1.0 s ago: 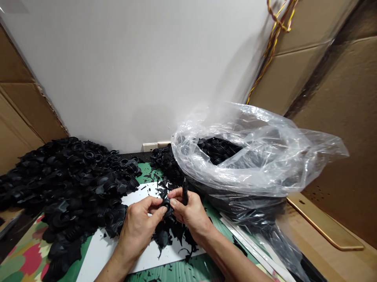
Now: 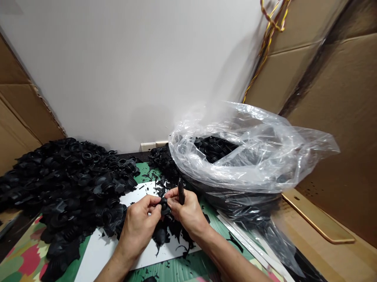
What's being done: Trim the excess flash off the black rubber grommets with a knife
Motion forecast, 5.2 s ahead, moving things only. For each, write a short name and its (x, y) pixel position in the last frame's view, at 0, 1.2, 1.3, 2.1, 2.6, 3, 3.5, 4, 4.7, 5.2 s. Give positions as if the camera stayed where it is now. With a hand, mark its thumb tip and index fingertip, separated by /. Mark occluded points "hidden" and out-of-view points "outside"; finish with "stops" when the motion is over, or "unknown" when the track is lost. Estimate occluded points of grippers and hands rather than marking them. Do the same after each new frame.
black ribbed rubber grommet: (164, 204) (167, 203) (167, 199) (163, 197) (161, 195) (158, 200) (163, 202) (158, 201) (160, 198) (157, 199)
black craft knife: (181, 193) (182, 193) (184, 190) (182, 191) (172, 204) (166, 215) (185, 189) (168, 207) (176, 199) (165, 214)
left hand: (160, 205)/(162, 202) (151, 197)/(153, 206) (146, 192)/(146, 203) (166, 201)/(161, 191) (163, 202)/(158, 191) (159, 207)/(160, 196) (166, 207)/(163, 197) (162, 208)/(162, 196) (163, 199)/(163, 192) (164, 202)/(162, 193)
right hand: (167, 200)/(167, 198) (172, 196)/(170, 195) (173, 195)/(171, 193) (168, 193)/(169, 191) (171, 204)/(165, 208) (172, 214)/(165, 212) (173, 194)/(173, 200) (170, 211)/(167, 212) (169, 201)/(167, 206) (169, 213)/(163, 211)

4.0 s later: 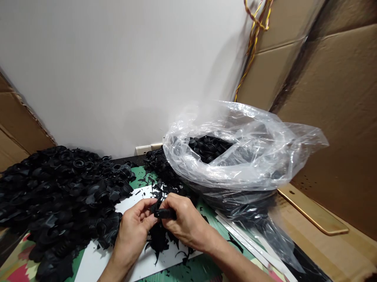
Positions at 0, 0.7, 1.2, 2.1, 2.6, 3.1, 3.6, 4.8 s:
black ribbed rubber grommet: (154, 208) (156, 204) (154, 206) (153, 204) (139, 214) (137, 217) (137, 216) (142, 215)
black craft knife: (166, 214) (172, 204) (163, 221) (164, 215) (174, 197) (156, 219) (136, 244) (145, 244)
left hand: (159, 215)/(159, 202) (158, 206)/(159, 198) (160, 209)/(158, 199) (157, 206)/(156, 198) (136, 209)/(144, 204) (132, 212)/(142, 204) (135, 214)/(140, 206) (138, 211)/(145, 208)
right hand: (167, 217)/(164, 219) (166, 207)/(163, 213) (167, 220)/(160, 218) (162, 216)/(160, 221) (166, 200)/(167, 207) (148, 219)/(149, 226) (146, 222)/(144, 230) (153, 218)/(151, 226)

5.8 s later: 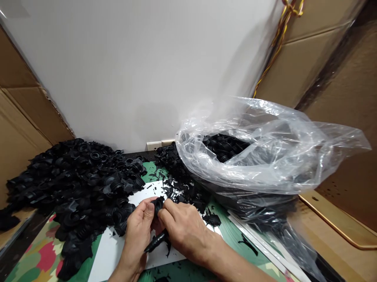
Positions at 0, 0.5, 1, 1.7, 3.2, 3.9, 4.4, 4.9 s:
black ribbed rubber grommet: (158, 205) (156, 208) (155, 208) (156, 209) (159, 205) (154, 207) (140, 201) (149, 203)
black craft knife: (157, 241) (183, 195) (166, 223) (185, 196) (158, 239) (191, 188) (172, 265) (172, 230)
left hand: (155, 201)/(159, 198) (155, 201)/(161, 204) (152, 200)/(159, 207) (149, 201)/(159, 200) (158, 202)/(163, 207) (150, 199)/(160, 200) (138, 197)/(144, 195) (142, 196)/(152, 194)
right hand: (164, 214)/(161, 223) (179, 196)/(178, 200) (166, 214)/(158, 214) (181, 197)/(179, 198) (165, 216)/(163, 223) (184, 184)/(188, 193) (162, 251)/(158, 251) (180, 223)/(170, 223)

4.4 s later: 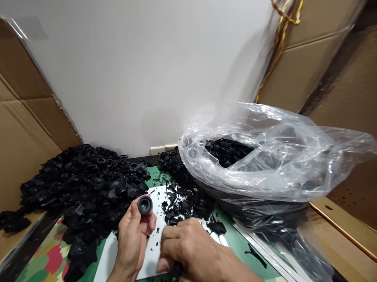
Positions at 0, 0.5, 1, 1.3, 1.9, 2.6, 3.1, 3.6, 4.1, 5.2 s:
black ribbed rubber grommet: (145, 205) (153, 207) (154, 207) (154, 208) (158, 208) (163, 209) (164, 210) (166, 212) (167, 215) (165, 216)
black craft knife: (176, 271) (176, 235) (176, 230) (176, 226) (179, 217) (188, 201) (190, 199) stops
left hand: (143, 201)/(148, 199) (147, 200)/(156, 199) (148, 200)/(159, 208) (149, 201)/(160, 203) (156, 204)/(160, 197) (164, 212)/(161, 204) (167, 215)/(159, 206) (170, 219)/(161, 207) (171, 222)/(163, 208) (166, 223)/(159, 211)
right hand: (166, 257)/(162, 256) (184, 229)/(174, 229) (187, 225)/(173, 223) (187, 220)/(173, 220) (189, 213)/(176, 210) (193, 203)/(181, 200) (193, 201)/(183, 199) (192, 200)/(183, 199) (192, 201)/(183, 199) (181, 196)/(186, 209)

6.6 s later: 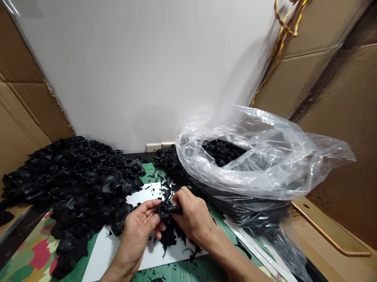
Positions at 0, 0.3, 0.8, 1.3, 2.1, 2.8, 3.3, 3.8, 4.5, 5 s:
black ribbed rubber grommet: (164, 210) (161, 208) (161, 207) (161, 207) (164, 213) (157, 207) (156, 207) (155, 208) (150, 209) (154, 204)
black craft knife: (175, 209) (190, 193) (188, 194) (185, 195) (173, 205) (181, 202) (173, 213) (166, 228) (168, 228) (185, 203)
left hand: (164, 211)/(162, 203) (163, 207)/(164, 202) (163, 207)/(164, 202) (162, 209)/(159, 201) (163, 211)/(166, 206) (156, 205)/(161, 202) (156, 204)/(159, 202) (156, 203)/(158, 206) (147, 201)/(154, 201) (158, 207)/(153, 197)
right hand: (177, 207)/(174, 206) (186, 191)/(184, 195) (183, 192)/(181, 196) (174, 193)/(176, 204) (168, 207)/(165, 207) (172, 199)/(167, 200) (161, 215)/(155, 217) (163, 222)/(151, 221) (171, 217)/(156, 209) (168, 202)/(165, 206)

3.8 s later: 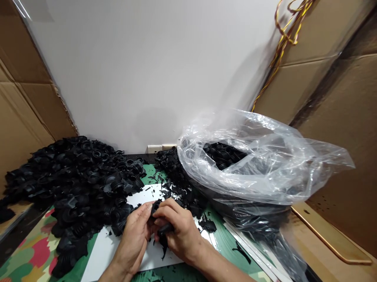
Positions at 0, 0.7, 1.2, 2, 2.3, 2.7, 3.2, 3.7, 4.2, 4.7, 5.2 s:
black ribbed rubber grommet: (156, 208) (150, 210) (155, 205) (164, 207) (164, 210) (163, 208) (160, 210) (154, 212) (154, 214) stops
black craft knife: (167, 229) (168, 229) (186, 205) (184, 207) (182, 205) (183, 206) (180, 203) (191, 192) (186, 198) (188, 198) (187, 202)
left hand: (157, 203)/(159, 207) (148, 201)/(155, 202) (159, 208)/(154, 198) (164, 210)/(162, 201) (167, 217)/(164, 202) (164, 214)/(159, 202) (162, 214)/(158, 204) (158, 213)/(158, 207) (157, 215)/(160, 210) stops
right hand: (164, 223)/(152, 222) (172, 218)/(156, 210) (169, 203)/(166, 207) (167, 200)/(174, 208) (166, 200)/(173, 209) (166, 200)/(175, 209) (164, 200)/(172, 210) (178, 187)/(175, 194) (166, 207)/(172, 204) (168, 202)/(172, 203) (165, 207)/(168, 210)

